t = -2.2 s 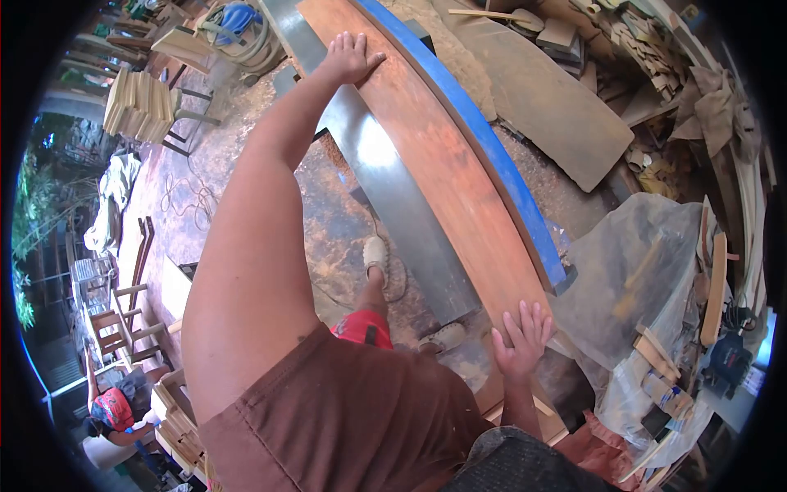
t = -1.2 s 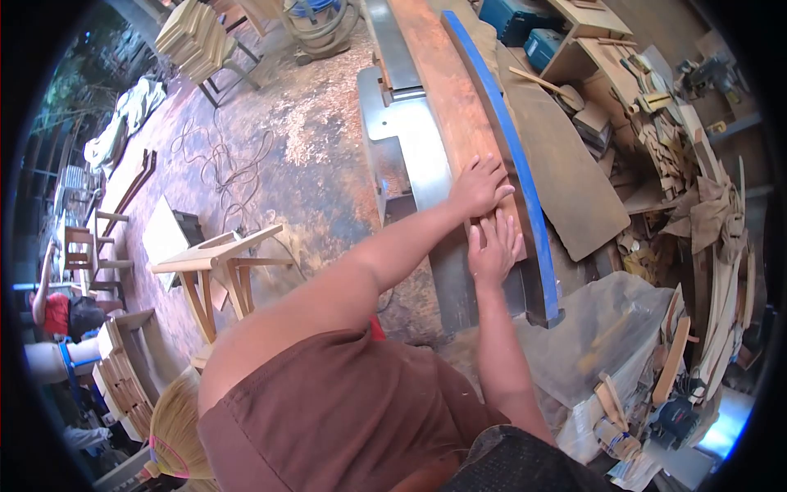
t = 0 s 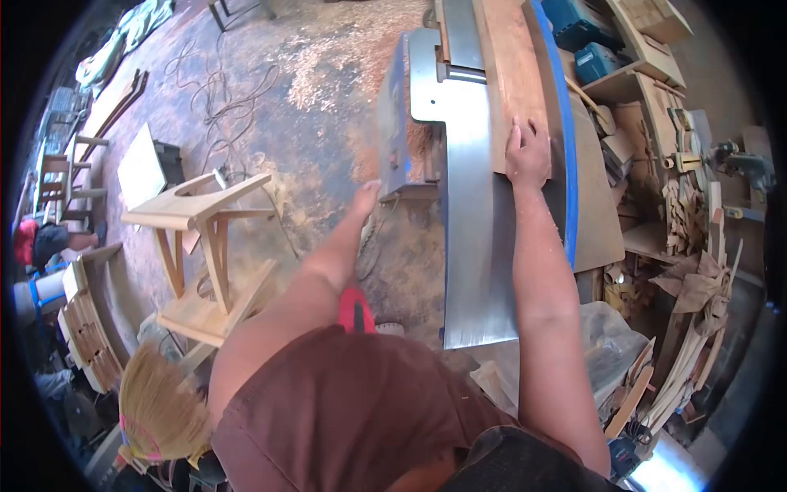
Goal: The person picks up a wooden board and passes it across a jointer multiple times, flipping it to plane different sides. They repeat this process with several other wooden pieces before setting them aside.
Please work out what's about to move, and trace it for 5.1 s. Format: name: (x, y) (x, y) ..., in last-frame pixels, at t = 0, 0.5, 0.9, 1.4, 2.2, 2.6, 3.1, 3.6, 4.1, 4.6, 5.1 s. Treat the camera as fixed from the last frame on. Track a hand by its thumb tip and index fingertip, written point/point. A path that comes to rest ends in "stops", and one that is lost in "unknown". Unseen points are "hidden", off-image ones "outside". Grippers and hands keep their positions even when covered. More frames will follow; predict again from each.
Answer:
long wooden board: (510, 55) (502, 40) (495, 30) (493, 22) (488, 6) outside outside outside outside outside outside
left hand: (378, 178)/(379, 180) (384, 145)/(393, 156) (380, 145)/(393, 156) (379, 146)/(390, 156) (377, 145)/(390, 154) (363, 169)/(366, 176) (257, 192)/(267, 203) (247, 61)/(257, 72) (223, 32)/(222, 45) outside outside
right hand: (517, 125)/(518, 117) (512, 92)/(514, 85) (507, 65)/(511, 63) (504, 48)/(509, 49) (499, 24)/(504, 22) (504, 17)/(507, 12) (490, 4)/(506, 29) outside/(496, 5) outside outside outside

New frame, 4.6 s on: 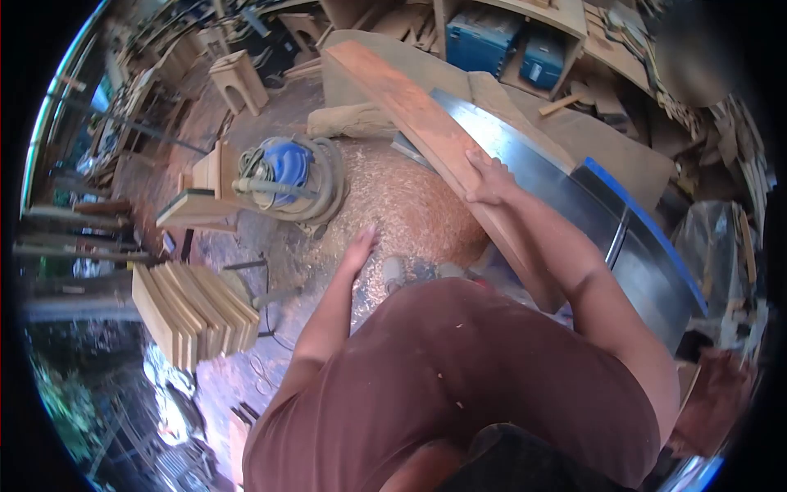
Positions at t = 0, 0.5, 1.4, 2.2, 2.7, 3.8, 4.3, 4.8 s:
long wooden board: (449, 150) (442, 210) (498, 307) (483, 298) (466, 262) (474, 268) (472, 276) (512, 303)
left hand: (371, 225)/(376, 225) (410, 172)/(448, 187) (485, 283)/(484, 292) (484, 255)/(484, 255) (458, 239)/(463, 247) (446, 259)/(449, 264) (452, 246)/(455, 230) (482, 233)/(515, 249)
right hand: (471, 199)/(471, 151) (461, 299)/(465, 266) (519, 366)/(501, 363) (500, 381)/(494, 381) (467, 378)/(463, 383) (471, 371)/(456, 368) (474, 371)/(458, 373) (515, 401)/(530, 401)

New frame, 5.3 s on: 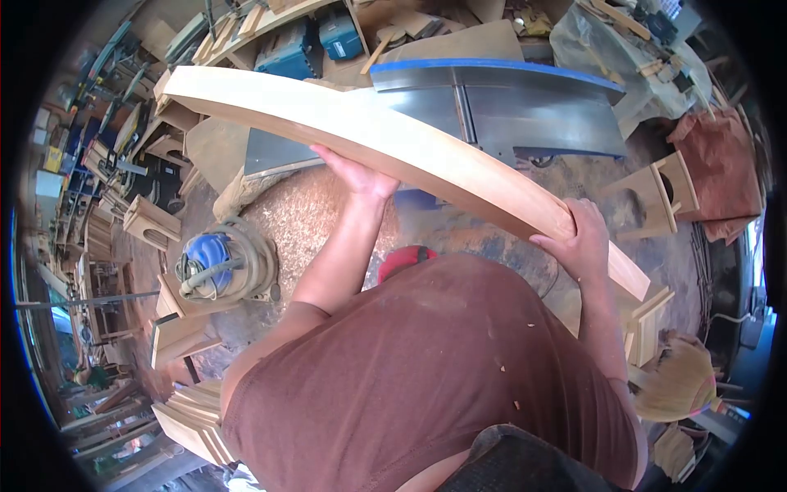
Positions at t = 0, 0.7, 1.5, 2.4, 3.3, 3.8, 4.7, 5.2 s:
long wooden board: (424, 160) (522, 71) (669, 86) (643, 143) (617, 99) (609, 95) (565, 86) (547, 83)
left hand: (305, 148)/(357, 102) (460, 48)/(476, 38) (672, 123)/(643, 101) (656, 129)/(640, 142) (593, 83)/(564, 103) (588, 83)/(557, 101) (543, 80)/(520, 100) (546, 83)/(520, 97)
right hand: (535, 239)/(563, 202) (618, 161)/(623, 142) (705, 134)/(717, 90) (693, 154)/(689, 136) (659, 118)/(654, 105) (651, 110)/(642, 94) (576, 97)/(557, 71) (566, 95)/(552, 70)

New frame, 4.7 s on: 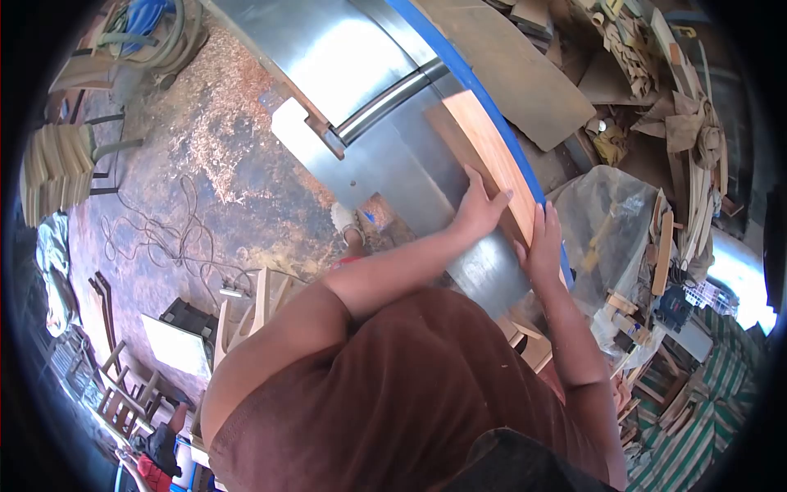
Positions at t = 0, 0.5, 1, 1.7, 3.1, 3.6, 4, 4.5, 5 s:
long wooden board: (523, 221) (512, 193) (514, 199) (529, 222) (519, 245) (521, 245) (530, 261) (539, 272) (534, 253)
left hand: (510, 188)/(466, 167) (504, 195)/(468, 165) (494, 210)/(470, 170) (523, 209)/(472, 168) (370, 210)/(346, 205) (372, 205)/(340, 197) (455, 271)/(437, 251) (532, 226)/(509, 213) (512, 191)/(489, 181)
right hand: (517, 240)/(538, 202) (513, 226)/(537, 193) (513, 222)/(537, 195) (515, 228)/(539, 193) (524, 253)/(530, 233) (527, 256)/(532, 236) (528, 261)/(534, 243) (527, 261)/(540, 240) (537, 273)/(545, 260)

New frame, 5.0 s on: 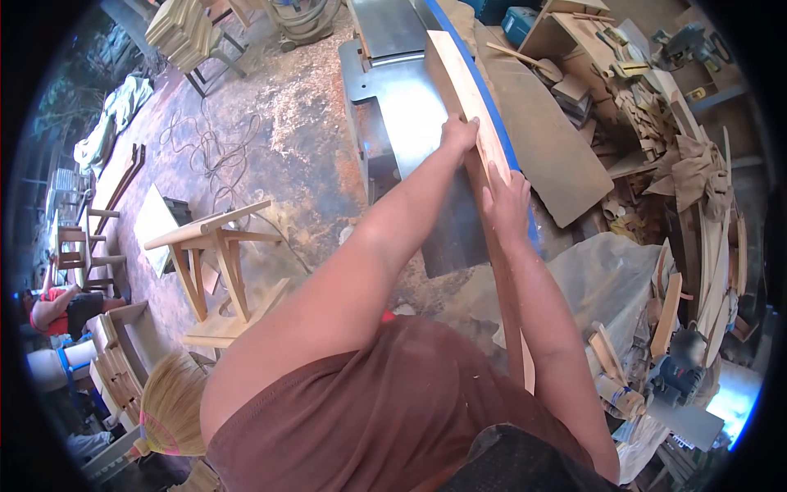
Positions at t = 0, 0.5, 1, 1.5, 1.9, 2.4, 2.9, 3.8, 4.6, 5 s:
long wooden board: (492, 184) (487, 154) (476, 132) (456, 107) (453, 101) (446, 82) (425, 47) (448, 64) (425, 43) (422, 38)
left hand: (475, 117)/(461, 116) (468, 94)/(462, 98) (458, 135)/(461, 125) (505, 200)/(476, 165) (499, 182)/(472, 148) (487, 150)/(460, 119) (465, 90)/(449, 71) (461, 75)/(444, 64) (377, 208)/(374, 193) (357, 246)/(352, 234)
right hand: (487, 189)/(493, 161) (479, 159)/(482, 133) (464, 117)/(465, 93) (450, 84)/(451, 63) (444, 72)/(445, 52) (435, 52)/(435, 35) (418, 22)/(422, 13) (473, 147)/(471, 119) (449, 82)/(445, 62) (440, 58)/(435, 39)

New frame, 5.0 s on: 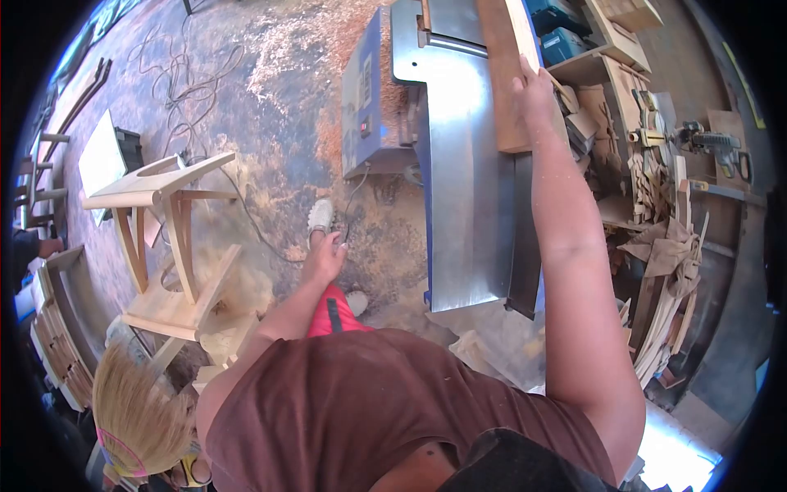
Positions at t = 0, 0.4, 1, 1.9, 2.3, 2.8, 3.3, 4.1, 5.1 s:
long wooden board: (510, 43) (500, 16) (497, 8) outside outside outside outside outside outside
left hand: (342, 244)/(337, 229) (330, 245)/(324, 234) (326, 239)/(321, 231) (318, 230)/(311, 222) (317, 211)/(310, 204) (273, 193)/(268, 187) (229, 111)/(228, 105) outside outside
right hand: (520, 75)/(523, 51) (513, 46)/(516, 25) (508, 23)/(510, 5) outside outside outside outside outside outside

